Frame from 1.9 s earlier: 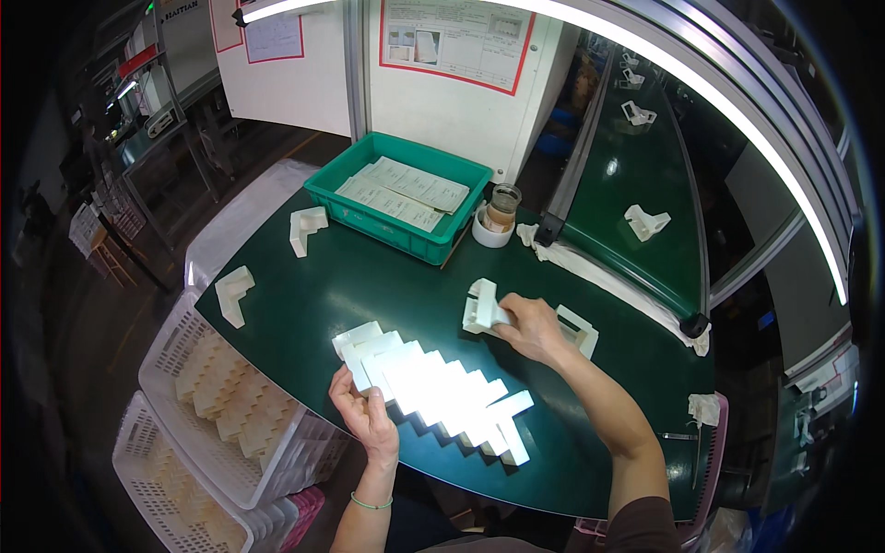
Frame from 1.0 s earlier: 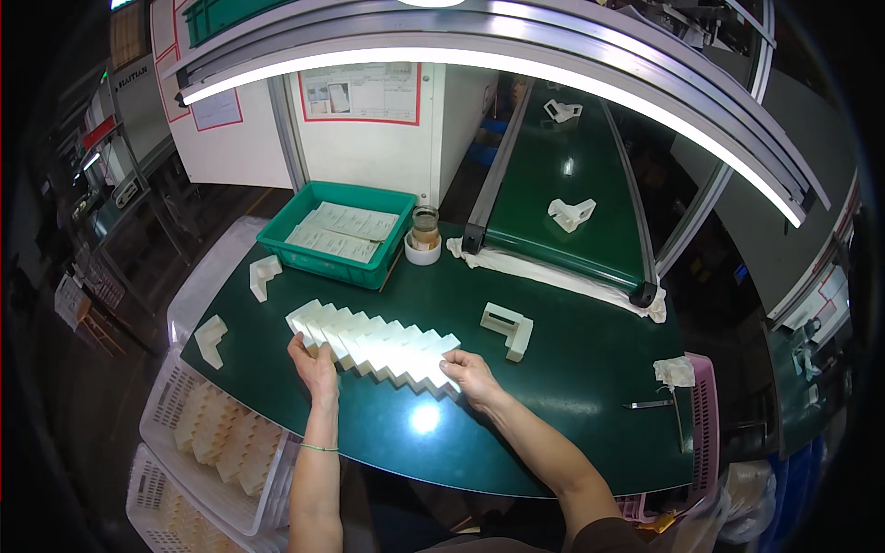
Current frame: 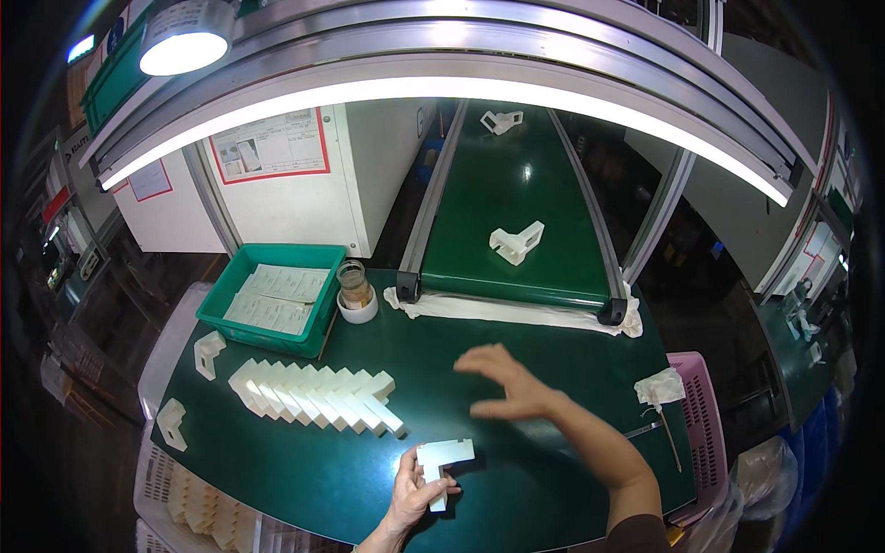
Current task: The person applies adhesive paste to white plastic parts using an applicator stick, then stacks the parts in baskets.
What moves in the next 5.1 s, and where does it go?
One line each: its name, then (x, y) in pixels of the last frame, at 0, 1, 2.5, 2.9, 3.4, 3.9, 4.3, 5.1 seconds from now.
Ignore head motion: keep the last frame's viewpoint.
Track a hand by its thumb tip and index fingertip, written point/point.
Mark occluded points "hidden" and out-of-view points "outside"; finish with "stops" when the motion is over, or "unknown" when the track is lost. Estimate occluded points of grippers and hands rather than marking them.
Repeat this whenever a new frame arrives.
applicator stick with cloth tip: (669, 435) (669, 435) (504, 524) (440, 510) (476, 453) (555, 428) (567, 442) (567, 442)
small metal knife: (642, 430) (642, 430) (642, 430) (642, 430) (642, 430) (642, 430) (628, 453) (452, 494)
white plastic corner part: (441, 462) (439, 467) (432, 510) (344, 501) (194, 432) (189, 444) stops
white plastic corner part: (516, 243) (522, 403) (455, 432) (455, 432) (455, 432) (455, 432) (464, 439) (421, 506)
left hand: (451, 482)/(433, 446) (456, 495)/(426, 457) (461, 536)/(413, 512) (370, 520)/(343, 497) (183, 441)/(170, 450) (444, 456)/(431, 448) (463, 467)/(456, 464) (423, 521)/(400, 501)
right hand: (478, 413)/(462, 367) (519, 419)/(525, 407) (521, 520)/(520, 516) (462, 509)/(456, 510) (477, 460)/(487, 451) (570, 442)/(570, 423) (631, 458)/(633, 451) (449, 487)/(459, 485)

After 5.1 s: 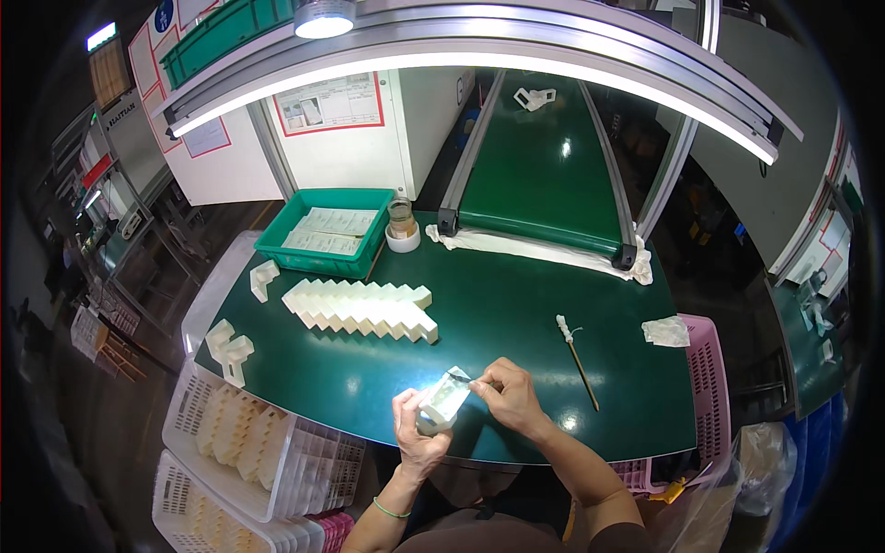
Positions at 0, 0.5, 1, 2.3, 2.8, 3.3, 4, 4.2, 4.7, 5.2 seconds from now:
small metal knife: (473, 383) (440, 301) (461, 381) hidden (444, 347) (443, 374) (424, 395) (427, 373) (434, 320) (416, 362)
white plastic corner part: (445, 397) (384, 381) (358, 381) (358, 381) (358, 381) (358, 381) (358, 381) (351, 382) stops
white plastic corner part: (419, 312) (423, 312) (408, 370) (372, 389) stops
white plastic corner part: hidden hidden (401, 310) (401, 310) (403, 324) (418, 384) (407, 395) (394, 396) (387, 395) (387, 395)
white plastic corner part: hidden hidden hidden hidden hidden (385, 309) (385, 309) (385, 309) (397, 309) (389, 376)
left hand: (444, 420)/(427, 392) (388, 393)/(362, 386) (440, 394)/(397, 365) (343, 392)/(329, 379) (400, 352)/(376, 332) (430, 401)/(406, 377) (353, 379)/(343, 368) (350, 387)/(341, 377) (365, 359)/(349, 343) (409, 391)/(374, 370)
right hand: (471, 385)/(480, 385) (432, 318)/(438, 324) (447, 392)/(453, 381) (392, 374)/(407, 361) (429, 362)/(432, 367) (443, 380)/(456, 376) (410, 407)/(417, 414) (395, 404)/(413, 397) (417, 337)/(416, 336) (415, 368)/(424, 362)

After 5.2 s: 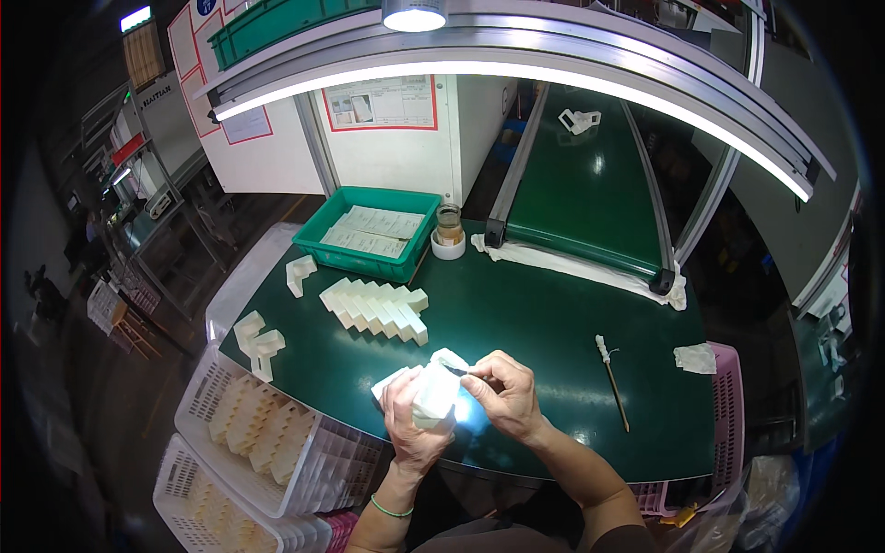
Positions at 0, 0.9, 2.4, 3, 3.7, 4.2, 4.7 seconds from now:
white plastic corner part: (437, 386) (462, 387) (455, 413) (455, 413) (455, 413) hidden hidden
white plastic corner part: (412, 314) (412, 314) (432, 377) (446, 383) (469, 417) hidden hidden
white plastic corner part: hidden hidden (395, 311) (395, 311) (395, 311) (407, 301) (410, 376)
left hand: (452, 402)/(422, 379) (460, 412)/(450, 382) (453, 402)/(414, 372) (471, 417)/(436, 386) (375, 394)/(364, 383) (382, 374)/(366, 361) (443, 391)/(409, 365)
right hand: (464, 380)/(472, 374) (465, 434)/(469, 425) (477, 373)/(472, 362) (469, 425)/(472, 416) (472, 410)/(484, 408) (421, 311)/(427, 312) (453, 406)/(452, 400)

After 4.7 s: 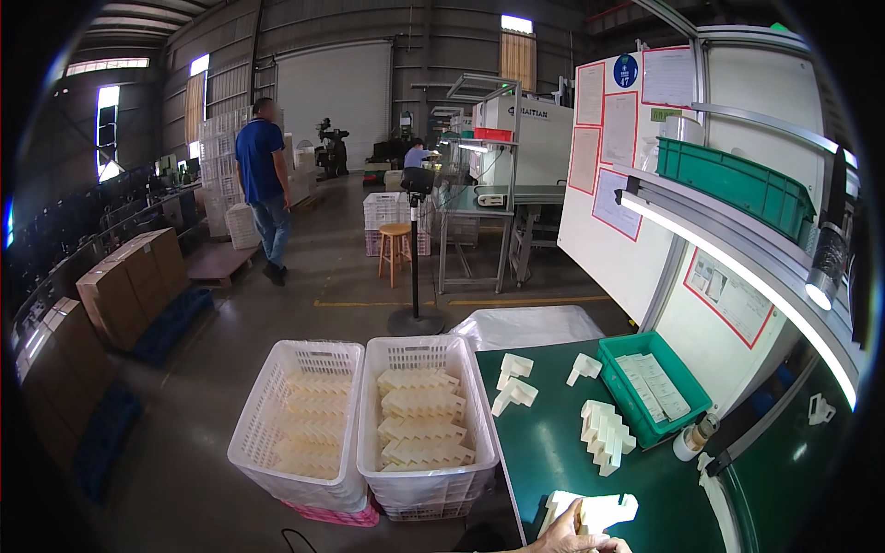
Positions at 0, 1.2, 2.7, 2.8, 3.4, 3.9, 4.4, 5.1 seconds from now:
small metal knife: hidden outside (636, 477) (642, 488) (614, 548) outside outside outside
white plastic corner part: (604, 513) outside hidden hidden hidden hidden outside hidden
white plastic corner part: hidden (641, 460) (627, 455) (635, 461) (592, 543) outside outside outside
left hand: (600, 539)/(601, 504) outside/(594, 542) (546, 490)/(543, 475) (549, 489)/(543, 470) outside/(581, 527) outside/(584, 542) (555, 483)/(559, 463) (590, 427)/(577, 415)
right hand: outside/(592, 549) outside (621, 472)/(623, 475) (625, 484)/(627, 488) outside/(618, 549) outside outside (630, 551)/(628, 552)

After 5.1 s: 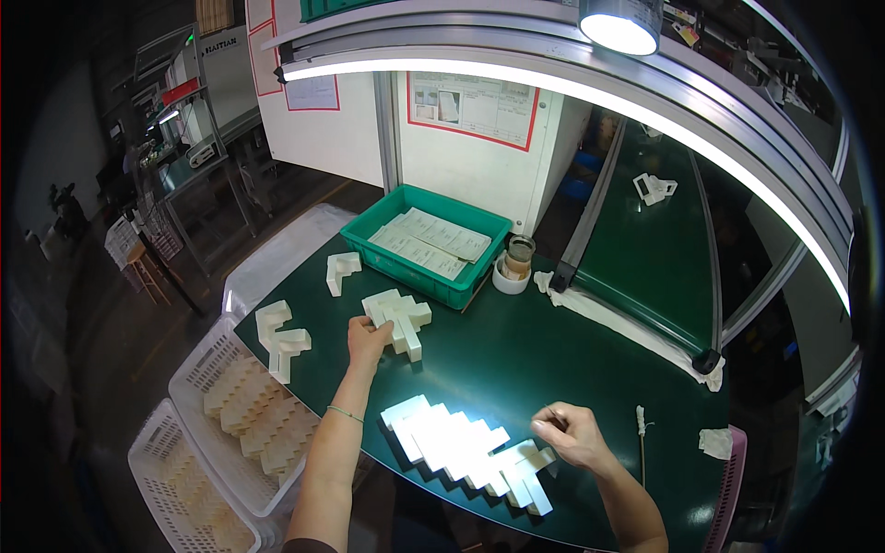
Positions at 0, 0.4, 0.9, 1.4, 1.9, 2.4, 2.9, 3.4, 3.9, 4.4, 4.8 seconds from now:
small metal knife: (556, 423) (447, 347) (479, 394) (530, 462) (552, 486) (595, 487) (593, 470) (585, 470) (574, 471) (560, 472) (565, 478)
nested stack of white plastic parts: (396, 319) (413, 335) (415, 334) (415, 334) (415, 334) (415, 334) (415, 329) (438, 319) (469, 450) (471, 478) (476, 480)
white plastic corner part: (412, 328) (435, 345) (478, 373) (492, 474) (516, 487) (575, 480) (548, 479) stops
left hand: (390, 323)/(370, 318) (419, 345)/(403, 340) (461, 400)/(442, 357) (495, 490)/(476, 461) (517, 502)/(499, 469) (408, 373)/(387, 354) (421, 332)/(410, 335) (442, 349)/(436, 330) (478, 464)/(470, 453) (483, 479)/(473, 460) (484, 477)/(473, 459)
right hand: (532, 426)/(533, 425) (435, 352)/(442, 357) (488, 420)/(493, 425) (531, 471)/(536, 464) (534, 494)/(543, 489) (568, 492)/(569, 495) (575, 463)/(573, 465) (565, 425)/(559, 410) (544, 438)/(550, 424) (540, 460)/(548, 461) (544, 464)/(556, 465)

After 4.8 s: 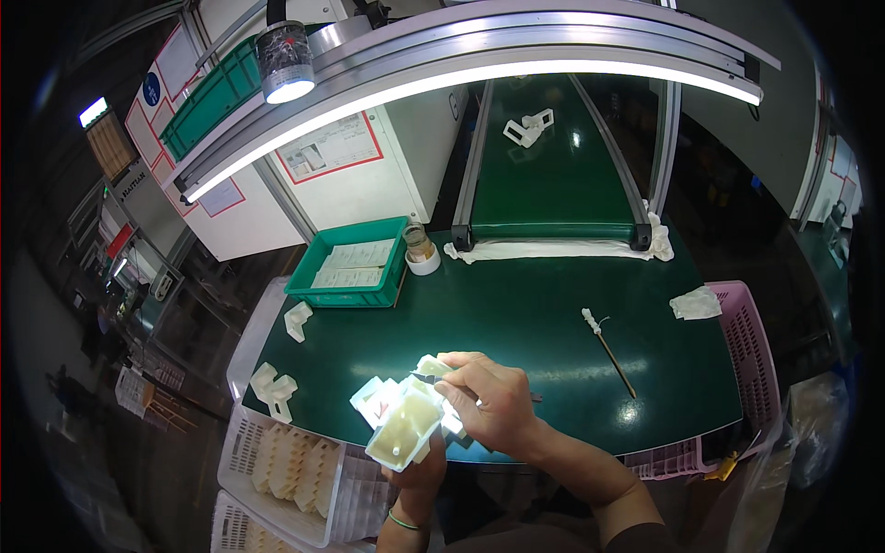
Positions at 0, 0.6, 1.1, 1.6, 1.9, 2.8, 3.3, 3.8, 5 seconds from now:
small metal knife: (474, 393) (507, 354) (547, 351) (549, 348) (584, 365) hidden hidden (598, 373) (598, 373)
nested stack of white plastic parts: (402, 418) (445, 391) (513, 369) (509, 368) (507, 356) (563, 396) (514, 398) (516, 399) (520, 384)
left hand: (433, 421)/(411, 407) (467, 413)/(449, 398) (522, 391)/(522, 378) (513, 389)/(512, 374) (517, 392)/(504, 375) (520, 459)/(520, 440) (388, 477)/(380, 473) (399, 475)/(392, 471) (436, 427)/(415, 418)
right hand: (444, 385)/(453, 382) (505, 359)/(512, 360) (544, 353)/(552, 353) (545, 354)/(552, 355) (555, 363)/(563, 355) (568, 415)/(580, 393) (526, 405)/(525, 379) (538, 400)/(548, 367) (473, 424)/(502, 389)

